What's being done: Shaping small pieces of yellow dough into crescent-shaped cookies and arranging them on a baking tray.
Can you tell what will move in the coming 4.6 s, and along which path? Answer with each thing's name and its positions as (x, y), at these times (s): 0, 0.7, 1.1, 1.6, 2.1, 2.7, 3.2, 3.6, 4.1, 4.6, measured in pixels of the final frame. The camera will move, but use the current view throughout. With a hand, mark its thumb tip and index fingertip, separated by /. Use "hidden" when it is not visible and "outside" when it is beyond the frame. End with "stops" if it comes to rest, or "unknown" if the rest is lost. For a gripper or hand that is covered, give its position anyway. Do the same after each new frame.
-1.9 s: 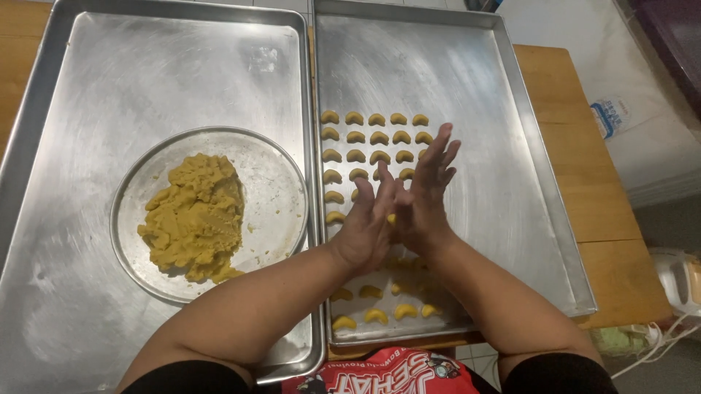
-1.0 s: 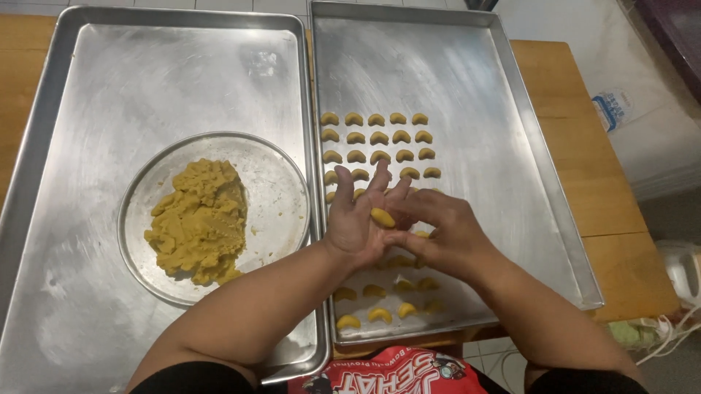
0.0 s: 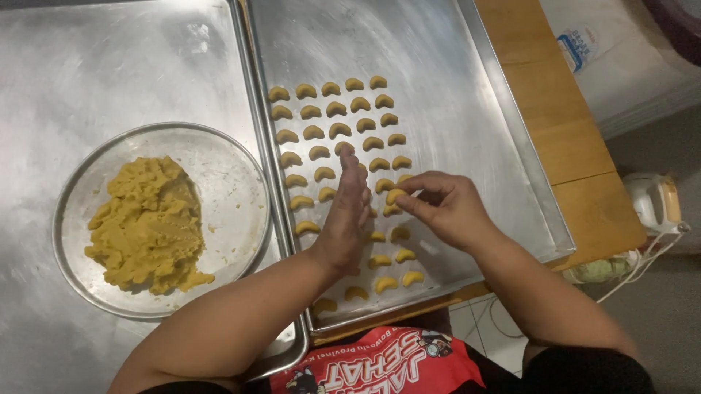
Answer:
small yellow dough piece: (395, 196) (415, 202) (412, 202) (411, 201) hidden hidden hidden hidden (418, 198) (418, 198)
left hand: (343, 170)/(343, 147) (359, 176)/(365, 157) (361, 180)/(365, 159) (358, 176)/(362, 155) (184, 190)/(181, 147) (53, 200)/(63, 175) (80, 195)/(92, 174) (77, 199)/(123, 170) (114, 199)/(183, 171) (60, 223)/(183, 176)
right hand: (395, 200)/(396, 188) (420, 204)/(422, 198) (422, 201)/(423, 192) (422, 204)/(421, 192) (394, 202)/(383, 193) (197, 209)/(148, 189) (203, 211)/(194, 208) (194, 225)/(183, 210) (164, 270)/(144, 271) (154, 259)/(127, 262)

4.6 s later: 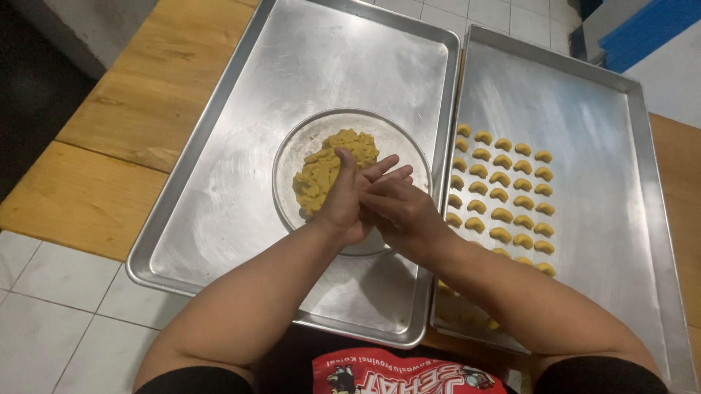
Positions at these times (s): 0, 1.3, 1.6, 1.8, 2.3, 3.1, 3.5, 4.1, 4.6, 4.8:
left hand: (327, 149)/(397, 157) (337, 150)/(422, 146) (339, 154)/(436, 156) (332, 194)/(388, 156) (404, 174)/(479, 179) (538, 200)/(590, 208) (558, 215)/(572, 199) (532, 194)/(581, 204) (543, 194)/(598, 210) (542, 192)/(599, 210)
right hand: (363, 205)/(352, 198) (345, 271)/(334, 173) (370, 203)/(401, 119) (347, 302)/(347, 213) (410, 295)/(430, 212) (531, 284)/(590, 201) (586, 248)/(643, 178) (533, 307)/(590, 231) (534, 299)/(592, 227) (568, 236)/(617, 185)

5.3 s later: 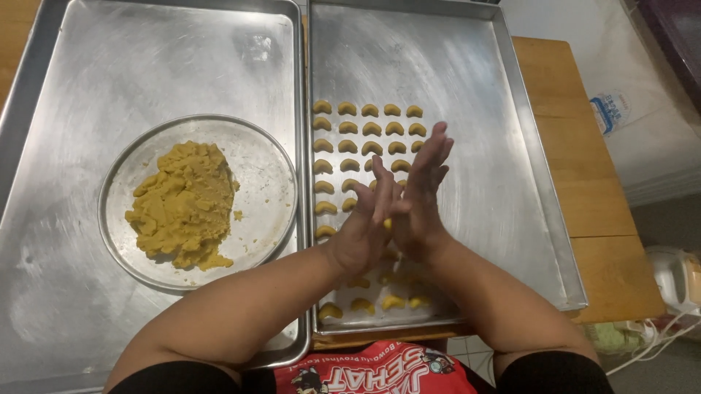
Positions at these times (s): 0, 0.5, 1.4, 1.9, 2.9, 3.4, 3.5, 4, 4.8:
small yellow dough piece: (388, 223) (391, 230) (397, 241) (411, 244) (439, 253) (439, 254) (439, 255) hidden hidden
left hand: (348, 179)/(410, 188) (340, 170)/(410, 179) (381, 194)/(391, 165) (401, 218)/(386, 179) (402, 212)/(415, 195) (402, 209)/(413, 190) (402, 207)/(412, 183) (197, 172)/(205, 146) (143, 158)/(151, 143)
right hand: (395, 215)/(435, 145) (380, 214)/(424, 145) (396, 248)/(393, 231) (409, 245)/(405, 235) (442, 255)/(443, 243) (446, 257)/(446, 244) (452, 255)/(451, 240) (357, 252)/(351, 240) (230, 175)/(212, 166)

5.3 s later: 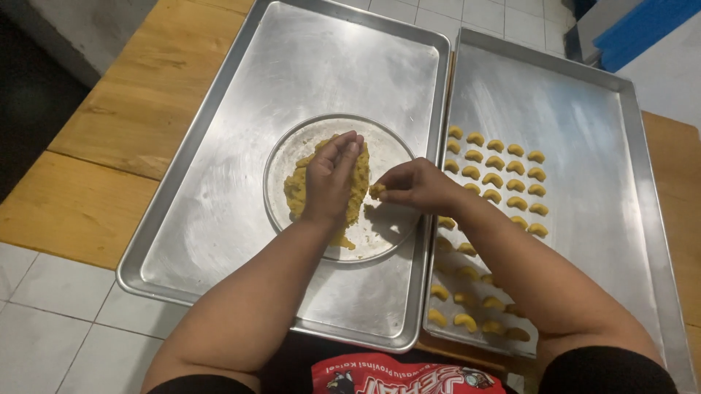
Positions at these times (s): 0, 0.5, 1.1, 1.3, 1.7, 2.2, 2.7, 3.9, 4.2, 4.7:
small yellow dough piece: (377, 190) (361, 193) (353, 193) (350, 194) (344, 186) (338, 177) (343, 182) hidden hidden hidden
left hand: (354, 144)/(356, 135) (343, 146)/(385, 151) (330, 154)/(388, 157) (318, 141)/(370, 145) (347, 144)/(361, 141) (284, 132)/(353, 119) (301, 136)/(357, 124) (471, 169)/(522, 188) (513, 194)/(566, 200) (490, 185)/(541, 198)
right hand: (382, 198)/(375, 184) (376, 215)/(354, 203) (360, 195)/(361, 145) (356, 199)/(344, 191) (366, 191)/(357, 186) (362, 211)/(346, 200) (374, 196)/(363, 185) (449, 329)/(494, 231) (532, 243)/(584, 169) (515, 239)/(586, 185)

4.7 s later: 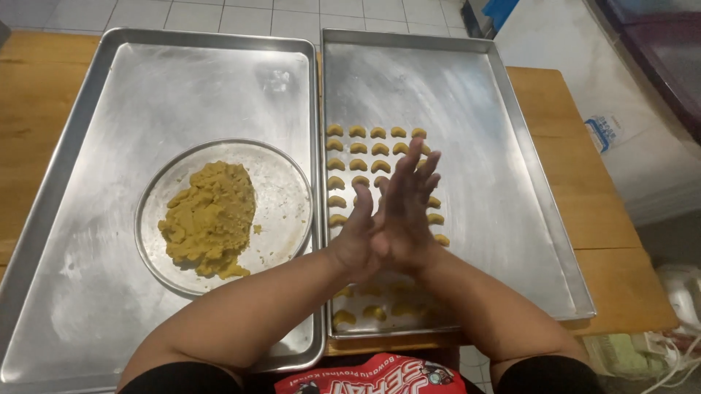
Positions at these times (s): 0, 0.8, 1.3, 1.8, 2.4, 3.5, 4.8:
small yellow dough piece: hidden (380, 230) (377, 228) (373, 226) (381, 224) (367, 221) hidden
left hand: (334, 180)/(402, 177) (345, 192)/(395, 180) (351, 190)/(403, 178) (337, 189)/(390, 173) (340, 183)/(404, 177) (330, 164)/(387, 164) (349, 211)/(376, 175)
right hand: (364, 228)/(408, 160) (369, 246)/(396, 170) (368, 235)/(402, 163) (371, 221)/(408, 158) (390, 205)/(423, 147) (370, 218)/(392, 153) (364, 198)/(408, 149)

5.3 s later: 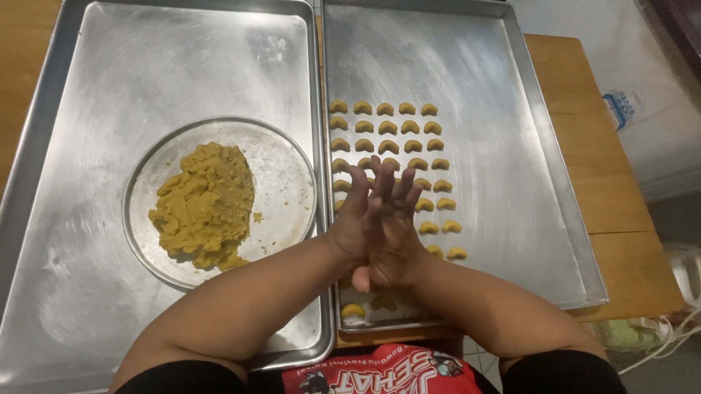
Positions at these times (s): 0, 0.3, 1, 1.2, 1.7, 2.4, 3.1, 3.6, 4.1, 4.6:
small yellow dough piece: hidden hidden hidden hidden hidden hidden (380, 208) (378, 197) (385, 210) (459, 258)
left hand: (369, 249)/(405, 153) (367, 220)/(413, 159) (366, 174)/(417, 163) (362, 175)/(417, 162) (345, 170)/(405, 175) (342, 172)/(407, 167) (327, 158)/(398, 156) (325, 153)/(358, 146) (374, 179)/(362, 150) (408, 197)/(405, 178)
right hand: (356, 291)/(375, 191) (388, 224)/(427, 136) (354, 299)/(372, 206) (373, 228)/(421, 149) (382, 237)/(422, 146) (391, 210)/(436, 134) (395, 180)/(441, 125) (375, 207)/(373, 188) (382, 213)/(379, 203) (457, 262)/(457, 248)

